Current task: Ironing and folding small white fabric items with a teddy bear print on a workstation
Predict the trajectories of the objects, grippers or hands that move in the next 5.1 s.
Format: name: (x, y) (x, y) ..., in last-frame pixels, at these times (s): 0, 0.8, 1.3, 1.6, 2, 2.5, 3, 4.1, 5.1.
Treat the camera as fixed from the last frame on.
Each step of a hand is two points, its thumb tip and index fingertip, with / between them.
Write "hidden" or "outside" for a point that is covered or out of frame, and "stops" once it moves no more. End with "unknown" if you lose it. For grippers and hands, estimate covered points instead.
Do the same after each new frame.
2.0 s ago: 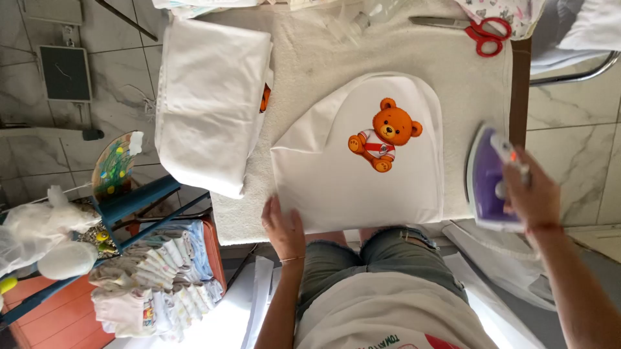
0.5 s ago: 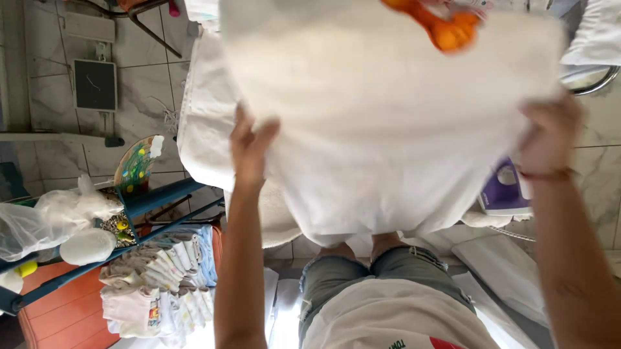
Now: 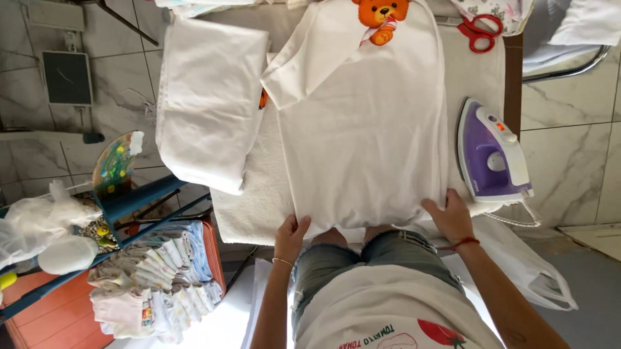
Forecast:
purple and white iron: (493, 155) (493, 155) (493, 155) (493, 155) (493, 155) (493, 155) (493, 155) (374, 129) (362, 195)
white cloth with teddy bear print: (363, 121) (358, 123) (360, 129) (364, 130) (366, 132) (361, 127) (361, 125) (351, 122) (349, 122)
left hand: (308, 217)/(303, 226) (297, 231)/(297, 239) (297, 233)/(298, 233) (292, 236)/(292, 239) (301, 237)/(294, 239) (294, 232)/(285, 232) (285, 234)/(284, 233) (284, 209)/(282, 213) (281, 210)/(279, 216)
right hand: (423, 201)/(441, 193) (423, 211)/(441, 207) (454, 208)/(456, 207) (457, 209)/(458, 204) (462, 207)/(465, 199) (440, 208)/(449, 205) (443, 201)/(463, 204) (384, 130)/(382, 103) (386, 205)/(371, 188)

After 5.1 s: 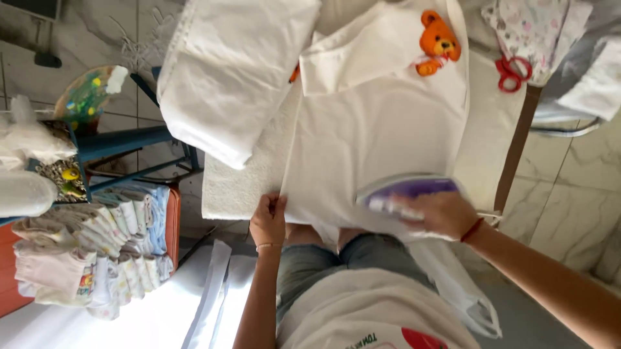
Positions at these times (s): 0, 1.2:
purple and white iron: (409, 201) (336, 170)
right hand: (400, 213)/(392, 193) (323, 185)/(313, 158)

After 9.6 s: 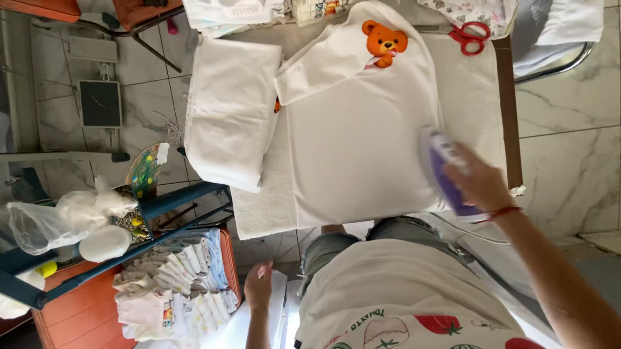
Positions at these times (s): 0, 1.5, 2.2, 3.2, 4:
purple and white iron: (452, 174) (486, 156) (486, 156) (486, 156) (379, 187)
white cloth with teddy bear print: (361, 126) (379, 87) (354, 124) (356, 119) (350, 120)
left hand: (273, 260)/(271, 254) (231, 143)/(231, 150) (303, 198)/(296, 203) (299, 208)/(300, 214) (296, 209)/(297, 213)
right hand: (447, 167)/(453, 145) (496, 84)/(505, 58) (419, 168)/(434, 166) (486, 147)/(512, 137) (368, 192)/(356, 172)

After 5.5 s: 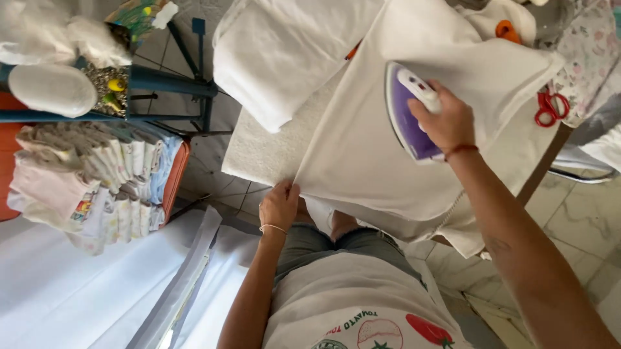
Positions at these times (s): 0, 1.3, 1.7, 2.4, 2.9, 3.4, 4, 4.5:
purple and white iron: (415, 111) (434, 115) (381, 193) (459, 217) (504, 214) stops
white cloth with teddy bear print: (403, 121) (415, 129) (418, 118) (438, 117) (436, 119) (439, 125) (441, 169) outside
left hand: (298, 185)/(294, 191) (300, 186)/(295, 190) (299, 185)/(297, 188) (332, 130)/(328, 117) (380, 72)/(351, 60) (400, 78)/(383, 72) (336, 188)/(328, 193) (582, 28)/(554, 16)
right hand: (405, 106)/(421, 84) (427, 108)/(443, 84) (376, 211)/(371, 180) (481, 209)/(491, 193) (542, 164)/(569, 155) (521, 123)/(522, 125) (517, 246)/(512, 255) outside

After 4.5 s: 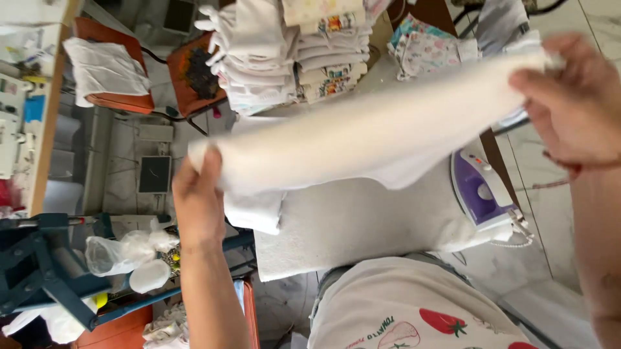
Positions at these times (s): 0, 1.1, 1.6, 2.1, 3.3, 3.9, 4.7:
white cloth with teddy bear print: (369, 131) (365, 183) (370, 162) (369, 142) (366, 193) (368, 185) (355, 175)
left hand: (218, 153)/(228, 147) (311, 258)/(311, 261) (273, 208)/(274, 211) (185, 169)/(195, 179) (313, 236)/(304, 232) (316, 146)/(313, 146) (284, 191)/(286, 195)
right hand: (521, 80)/(528, 49) (451, 236)/(457, 231) (489, 154)/(498, 146) unknown

